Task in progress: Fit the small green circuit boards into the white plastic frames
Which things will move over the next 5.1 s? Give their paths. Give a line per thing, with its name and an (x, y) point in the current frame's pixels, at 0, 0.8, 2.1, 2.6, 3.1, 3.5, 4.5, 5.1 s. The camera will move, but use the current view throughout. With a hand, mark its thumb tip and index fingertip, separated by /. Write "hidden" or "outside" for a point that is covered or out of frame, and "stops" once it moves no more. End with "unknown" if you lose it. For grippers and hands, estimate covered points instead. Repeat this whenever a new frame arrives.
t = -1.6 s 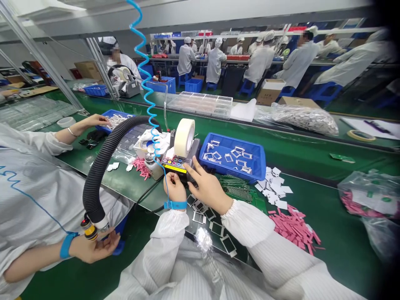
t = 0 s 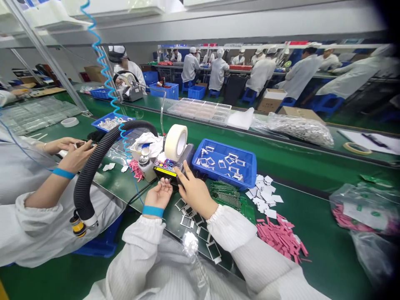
white plastic frame: (214, 252) (214, 252) (214, 252) (214, 252) (214, 252) (214, 252) (214, 253) (199, 259)
long clear tape strip: (166, 180) (164, 213) (181, 235) (178, 233) (164, 227) (210, 263) hidden hidden
left hand: (158, 175)/(162, 173) (159, 216)/(163, 209) (167, 227)/(169, 224) (167, 223)/(167, 221) (152, 220)/(155, 220) (164, 226)/(165, 226) (182, 230)/(184, 232) (205, 244)/(214, 256)
right hand: (181, 185)/(176, 168) (183, 183)/(175, 168) (195, 243)/(192, 243) (194, 238)/(194, 242) (175, 238)/(173, 237) outside (225, 281)/(220, 260) (201, 249)/(202, 252)

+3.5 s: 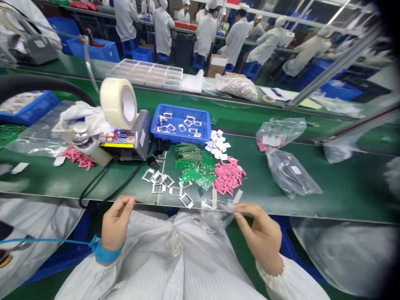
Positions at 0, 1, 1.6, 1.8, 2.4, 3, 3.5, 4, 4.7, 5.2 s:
white plastic frame: (186, 200) (188, 201) (175, 209) (155, 208) (90, 228) (32, 249) (45, 246) (62, 268) (144, 227) (150, 223)
dark LCD glass panel: hidden hidden hidden hidden (154, 158) (31, 238) (34, 242) (102, 226) (156, 201) (161, 200)
left hand: (134, 200)/(136, 200) (154, 195)/(156, 197) (177, 196)/(186, 202) (154, 198)/(165, 200) (88, 225)/(91, 218) (26, 246)/(33, 238) (38, 244)/(40, 235) (16, 282)/(80, 253) (124, 250)/(158, 220) (140, 233)/(165, 217)
right hand: (235, 213)/(235, 211) (198, 215)/(193, 203) (175, 202)/(176, 204) (167, 170)/(164, 167) (153, 164)/(147, 161) (3, 247)/(28, 234) (38, 233)/(48, 227) (97, 230)/(104, 209) (170, 186)/(165, 193) (172, 187)/(170, 193)

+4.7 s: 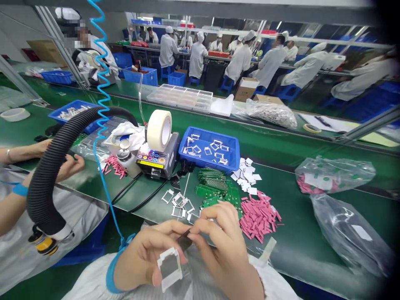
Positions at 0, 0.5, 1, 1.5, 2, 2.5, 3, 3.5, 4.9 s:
white plastic frame: (170, 268) (177, 265) (179, 221) (192, 248) (170, 253) (184, 272) (189, 262) (190, 241) (192, 260)
dark LCD glass panel: (184, 241) (188, 240) (188, 210) (198, 237) (194, 244) (197, 241) (199, 235) (199, 224) (192, 257)
left hand: (153, 292)/(185, 264) (169, 277)/(191, 261) (173, 216)/(187, 219) (190, 242)/(201, 244) (159, 235)/(184, 253) (175, 289)/(200, 268) (184, 278)/(206, 260) (185, 236)/(201, 238) (203, 237)/(209, 263)
right hand: (198, 226)/(193, 233) (200, 226)/(197, 233) (215, 230)/(214, 240) (197, 238)/(196, 221) (203, 269)/(191, 228) (204, 228)/(203, 234) (206, 223)/(207, 234) (209, 226)/(209, 236) (199, 252)/(182, 245)

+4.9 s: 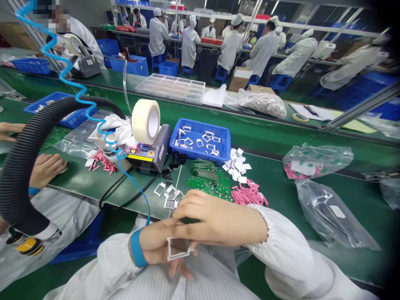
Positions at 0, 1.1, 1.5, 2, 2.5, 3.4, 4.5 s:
white plastic frame: (179, 247) (185, 208) (169, 213) (174, 229) (172, 221) (173, 195) (183, 215)
dark LCD glass panel: (179, 245) (185, 207) (169, 213) (174, 228) (172, 220) hidden hidden
white backlight sheet: hidden hidden (182, 199) (178, 204) (184, 206) (177, 196) (183, 213)
left hand: (190, 225)/(195, 250) (175, 200)/(191, 198) (159, 204)/(175, 204) (166, 226)/(185, 224) (161, 214)/(180, 216) (174, 197)/(183, 192) (175, 208)/(191, 206)
right hand: (186, 240)/(170, 235) (233, 179)/(232, 180) (188, 212)/(183, 206) (184, 206)/(176, 207) (201, 216)/(201, 214) (174, 205)/(174, 199) (203, 214)/(202, 219)

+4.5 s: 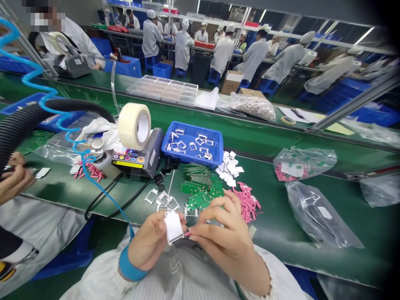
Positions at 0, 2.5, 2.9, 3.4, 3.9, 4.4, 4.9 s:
white plastic frame: (174, 227) (140, 222) (144, 223) stops
left hand: (165, 221)/(182, 216) (135, 231)/(141, 215) (138, 235)/(143, 217) (140, 234)/(144, 217) (140, 234)/(145, 218) stops
right hand: (194, 227)/(193, 233) (188, 294)/(196, 284) unknown

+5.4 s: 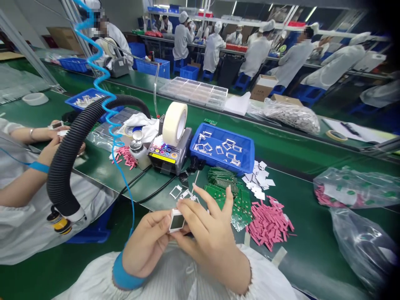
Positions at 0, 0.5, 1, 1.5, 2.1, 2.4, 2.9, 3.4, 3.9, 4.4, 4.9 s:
white plastic frame: (177, 221) (98, 221) (106, 218) (188, 210) (194, 209) (191, 206) (195, 221) (205, 218) (206, 219) (208, 231) (226, 199)
dark LCD glass panel: (177, 222) (98, 221) (106, 218) (189, 212) (194, 210) (191, 208) hidden hidden hidden hidden hidden
small green circuit board: hidden hidden hidden hidden hidden hidden hidden hidden (259, 197) (204, 208) (229, 195)
short clear tape piece: hidden (169, 174) (161, 172) (188, 203) (193, 200) (190, 198) hidden hidden hidden hidden hidden
left hand: (174, 215)/(185, 220) (101, 225)/(101, 212) (108, 223)/(108, 210) (185, 212)/(191, 200) (188, 209)/(192, 197) (186, 204)/(190, 192) (193, 218)/(198, 214) (205, 215)/(207, 204) (203, 215)/(210, 204) (208, 221)/(212, 208) (212, 203)/(212, 189)
right hand: (175, 229)/(173, 210) (171, 172)/(171, 175) (166, 172)/(166, 178) (193, 218)/(192, 226) (204, 206)/(204, 215) (202, 201)/(201, 203) (198, 232)/(192, 212) (253, 199)/(251, 197) (260, 192)/(259, 192) (220, 238)/(213, 225) (245, 201)/(243, 198)

